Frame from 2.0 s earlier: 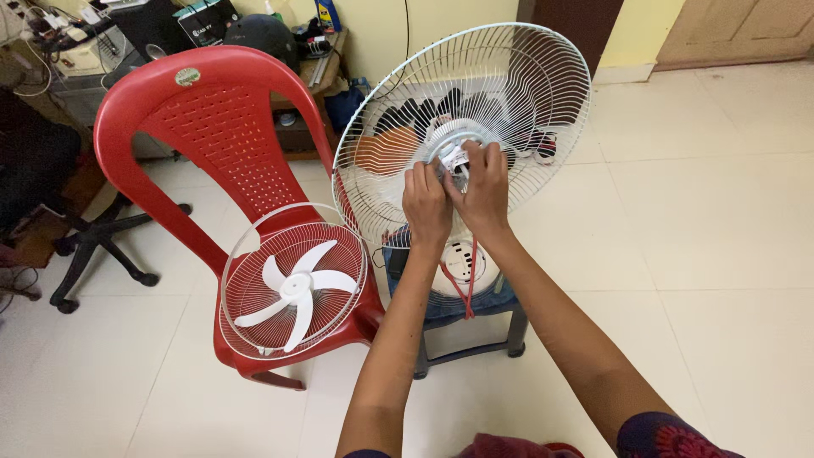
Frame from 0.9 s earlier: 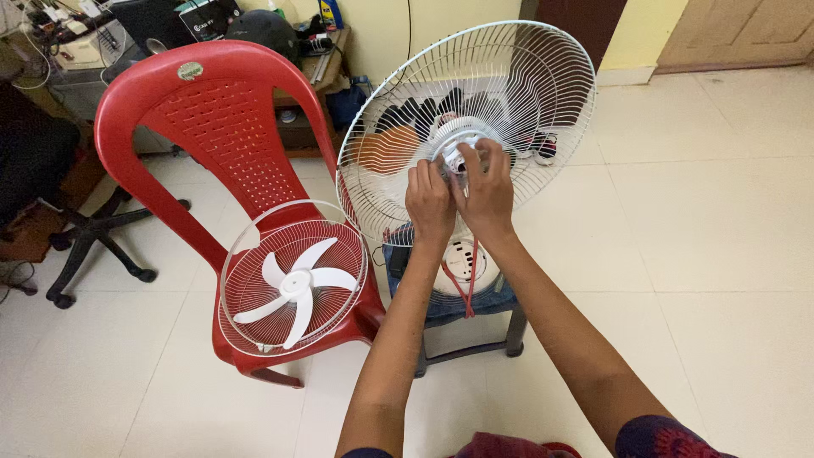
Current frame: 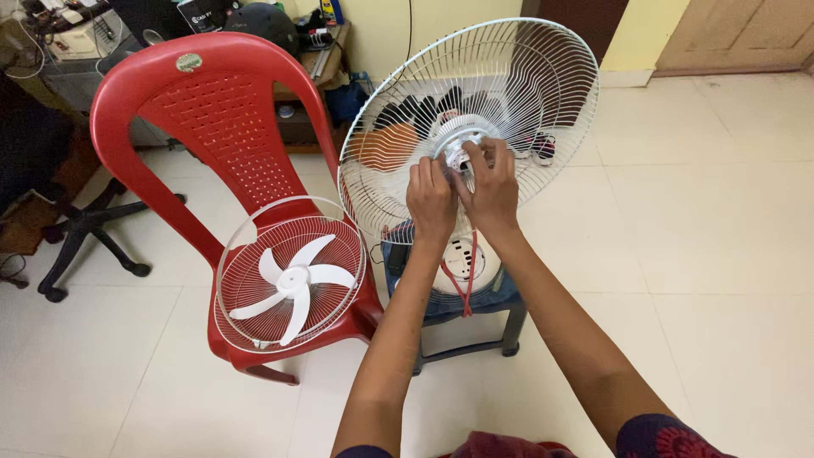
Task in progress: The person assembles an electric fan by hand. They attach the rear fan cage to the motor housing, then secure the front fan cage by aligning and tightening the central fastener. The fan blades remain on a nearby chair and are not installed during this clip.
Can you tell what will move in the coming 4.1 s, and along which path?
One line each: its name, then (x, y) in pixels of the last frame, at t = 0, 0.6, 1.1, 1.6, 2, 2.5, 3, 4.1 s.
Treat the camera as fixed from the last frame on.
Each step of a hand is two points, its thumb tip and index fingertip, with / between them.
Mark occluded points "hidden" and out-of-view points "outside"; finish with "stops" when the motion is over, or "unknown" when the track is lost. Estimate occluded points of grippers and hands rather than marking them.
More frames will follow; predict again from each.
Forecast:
left hand: (446, 172)/(441, 154) (445, 172)/(440, 159) (447, 173)/(440, 161) (448, 170)/(441, 158) (449, 176)/(439, 156) (449, 175)/(441, 157) (388, 188)/(350, 189) (349, 186)/(333, 158)

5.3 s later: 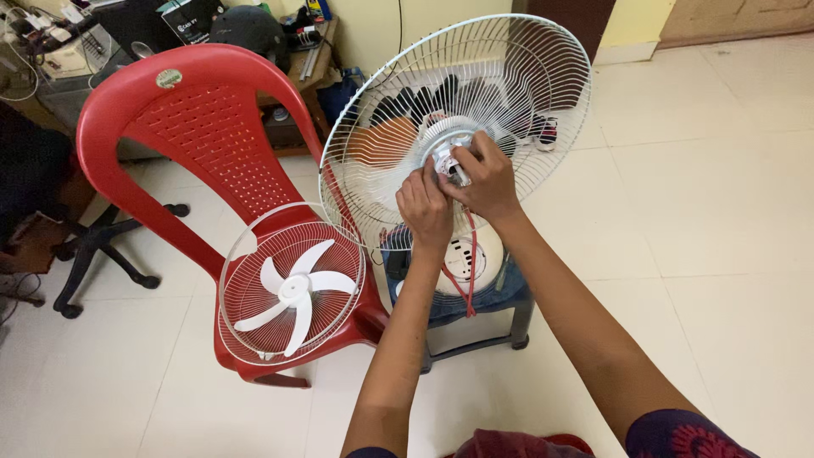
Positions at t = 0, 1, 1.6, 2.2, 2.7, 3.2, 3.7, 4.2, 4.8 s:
right hand: (441, 172)/(456, 155) (438, 168)/(455, 155) (440, 166)/(463, 150) (438, 163)/(465, 150) (440, 174)/(471, 153) (440, 172)/(468, 155) (449, 178)/(442, 154) stops

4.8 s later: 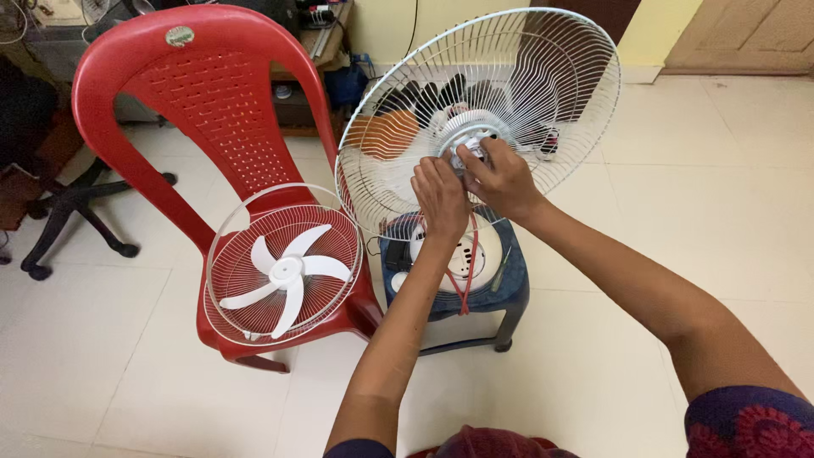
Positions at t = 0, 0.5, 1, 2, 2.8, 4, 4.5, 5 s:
left hand: (461, 177)/(445, 152) (457, 173)/(444, 151) (457, 171)/(448, 146) (347, 176)/(333, 157) (354, 169)/(335, 150) (347, 145)/(344, 124) (350, 141)/(348, 120) (346, 140)/(342, 115)
right hand: (470, 171)/(461, 148) (465, 172)/(466, 147) (465, 169)/(485, 131) stops

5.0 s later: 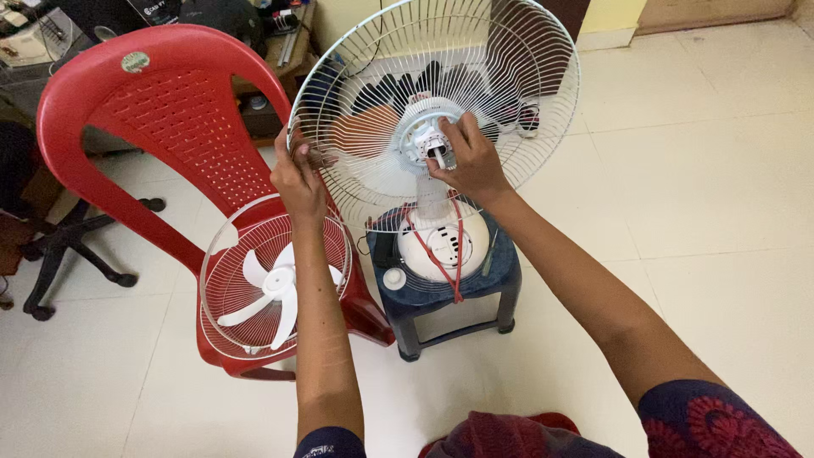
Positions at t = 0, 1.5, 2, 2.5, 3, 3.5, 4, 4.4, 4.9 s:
left hand: (298, 142)/(290, 118) (421, 158)/(405, 133) (417, 157)/(407, 131) (419, 160)/(405, 132) (421, 160)/(402, 133) (420, 159)/(404, 135) (423, 173)/(407, 145) (327, 209)/(298, 195) (328, 206)/(316, 191)
right hand: (431, 160)/(441, 120) (427, 158)/(423, 127) (424, 155)/(423, 126) (560, 104)/(586, 92) (461, 147)/(472, 121) (424, 155)/(425, 130) (431, 169)/(430, 138) (566, 132)/(575, 113) (552, 132)/(550, 125)

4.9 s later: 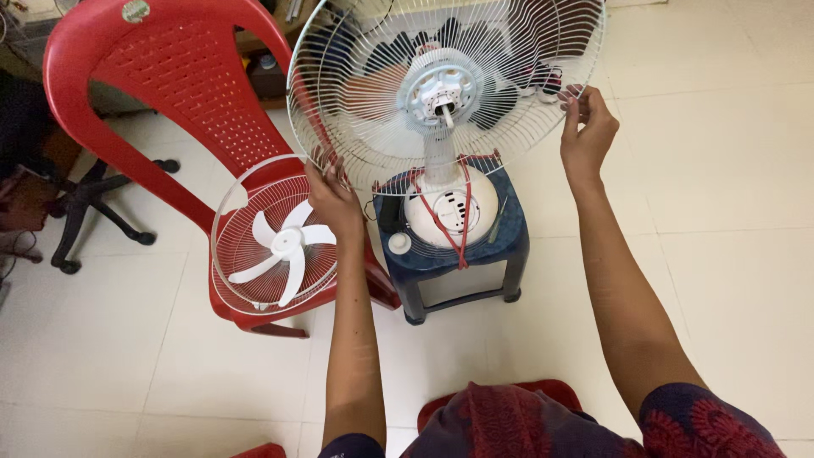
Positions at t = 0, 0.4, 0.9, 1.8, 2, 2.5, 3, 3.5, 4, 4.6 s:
white five-blade fan propeller: (287, 243) (287, 243) (287, 243) (243, 234) (205, 238) (395, 185) (491, 168) (521, 140) (515, 108) (497, 101)
left hand: (329, 166)/(316, 150) (349, 185)/(300, 175) (355, 227)/(346, 222) (273, 256)/(253, 253) (254, 263)/(228, 257) (408, 226)/(377, 212) (359, 189)/(323, 170) (330, 164)/(318, 138) (366, 193)/(341, 139) (365, 192)/(342, 140)
right hand: (572, 90)/(571, 83) (534, 145)/(562, 111) (491, 204)/(494, 189) (435, 242)/(431, 229) (380, 255)/(364, 239) (381, 233)/(393, 167) (466, 198)/(507, 143) (487, 180)/(557, 129) (528, 161)/(564, 84) (487, 146)/(515, 79)

